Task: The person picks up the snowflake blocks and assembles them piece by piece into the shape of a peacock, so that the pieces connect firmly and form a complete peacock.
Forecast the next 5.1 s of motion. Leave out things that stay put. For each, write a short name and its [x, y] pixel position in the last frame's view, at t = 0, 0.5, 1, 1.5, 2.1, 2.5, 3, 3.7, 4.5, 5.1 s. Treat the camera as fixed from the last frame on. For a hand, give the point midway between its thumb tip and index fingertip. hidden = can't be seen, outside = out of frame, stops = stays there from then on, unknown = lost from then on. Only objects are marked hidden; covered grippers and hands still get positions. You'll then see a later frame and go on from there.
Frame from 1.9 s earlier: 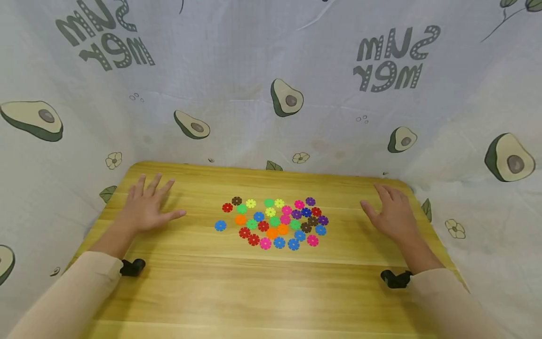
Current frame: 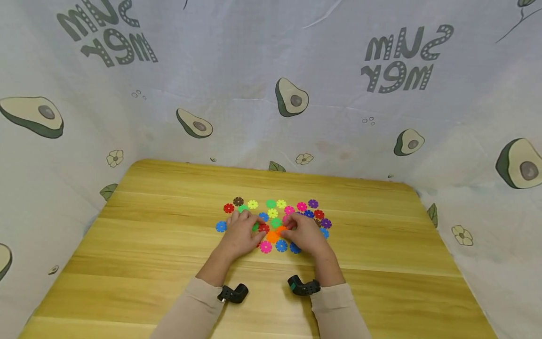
orange snowflake block: [281, 230] [276, 217] [274, 217] [272, 218] [270, 220] [269, 214] [265, 210] hidden hidden hidden
left hand: [275, 229] [275, 223] [271, 216] [269, 216] [270, 217] [267, 213] [270, 217] stops
right hand: [291, 231] [288, 217] [286, 217] [284, 218] [282, 220] [285, 215] [287, 223] [285, 216] [283, 218] [295, 212]

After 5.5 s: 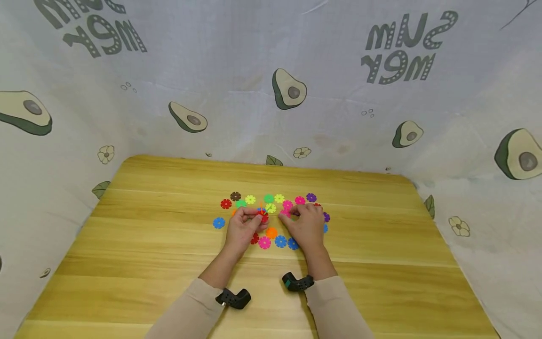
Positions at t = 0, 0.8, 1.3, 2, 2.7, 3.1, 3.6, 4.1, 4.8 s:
pink snowflake block: [284, 214] [280, 210] [274, 215] [273, 212] [272, 208] stops
pink snowflake block: [287, 205] [287, 205] [287, 205] [286, 209] [286, 212] [282, 214] [274, 212] stops
right hand: [296, 215] [288, 212] [283, 217] [288, 211] [295, 212] [291, 214] [285, 212] stops

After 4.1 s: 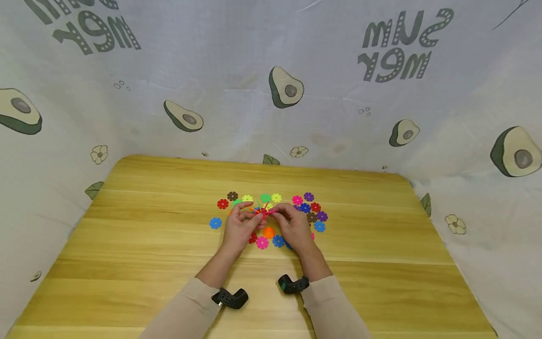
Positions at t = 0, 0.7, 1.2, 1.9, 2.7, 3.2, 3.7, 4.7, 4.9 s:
pink snowflake block: [266, 206] [266, 207] [265, 209] [262, 204] [261, 203] [261, 203] [261, 204] [255, 202] [256, 205]
pink snowflake block: [270, 213] [270, 214] [269, 215] [268, 210] [267, 208] [268, 207] [269, 209] [261, 206] [262, 211]
orange snowflake block: [268, 233] [268, 233] [268, 233] [269, 230] [276, 216] [271, 214] [272, 215] [264, 213] [264, 217]
right hand: [282, 213] [281, 215] [280, 216] [277, 231] [282, 220] stops

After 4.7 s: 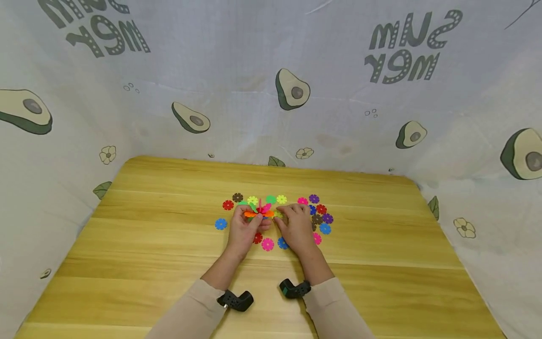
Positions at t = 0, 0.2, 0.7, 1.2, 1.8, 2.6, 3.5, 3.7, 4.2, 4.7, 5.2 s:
green snowflake block: [253, 207] [254, 210] [262, 213] [263, 215] [263, 214] [260, 214] [255, 214] stops
pink snowflake block: [260, 203] [261, 206] [268, 213] [270, 216] [269, 217] [267, 215] [265, 214] stops
pink snowflake block: [267, 207] [267, 212] [273, 217] [274, 220] [274, 221] [272, 218] stops
orange snowflake block: [269, 215] [269, 218] [273, 225] [273, 230] [271, 230] [270, 228] stops
yellow snowflake block: [278, 213] [277, 215] [283, 205] [277, 208] [275, 210] [271, 207] [265, 204] stops
purple snowflake block: [301, 211] [301, 211] [301, 211] [301, 211] [301, 211] [301, 211] [300, 210] [289, 207] [278, 210] stops
left hand: [268, 214] [269, 215] [278, 213] [281, 220] [279, 221] [279, 218] stops
right hand: [285, 214] [286, 217] [297, 202] [291, 205] [288, 207] [315, 197] [309, 211] [300, 207] [290, 210] stops

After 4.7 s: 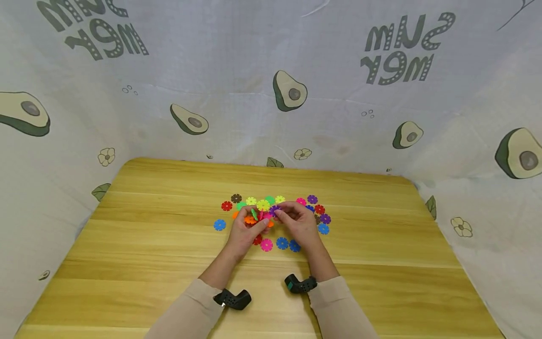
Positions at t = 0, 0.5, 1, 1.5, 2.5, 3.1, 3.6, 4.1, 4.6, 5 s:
yellow snowflake block: [263, 205] [263, 206] [261, 206] [261, 206] [258, 202] [253, 205] [250, 206] [250, 204] [249, 205] [260, 200]
purple snowflake block: [274, 210] [275, 210] [273, 210] [272, 211] [271, 207] [267, 205] [266, 206] [264, 205] [264, 205] [273, 204]
green snowflake block: [294, 225] [294, 225] [294, 225] [294, 225] [294, 225] [294, 221] [280, 211] [274, 213] [273, 213] [281, 217]
right hand: [286, 211] [287, 211] [286, 211] [284, 211] [308, 205] [302, 223] [293, 210] [288, 215] [288, 215] [324, 203]

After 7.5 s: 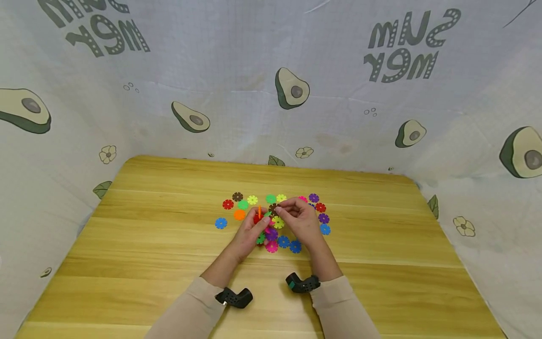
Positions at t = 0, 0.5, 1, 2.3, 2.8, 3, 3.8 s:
orange snowflake block: [259, 212] [261, 212] [263, 211] [269, 213] stops
green snowflake block: [268, 215] [269, 216] [272, 216] [275, 219] stops
yellow snowflake block: [278, 222] [279, 223] [280, 225] [282, 229] stops
dark blue snowflake block: hidden hidden [311, 207] [289, 200] [277, 206] [273, 207] [271, 207]
right hand: [287, 209] [293, 204] [320, 207] [303, 199] [289, 204] [287, 205] [292, 201]

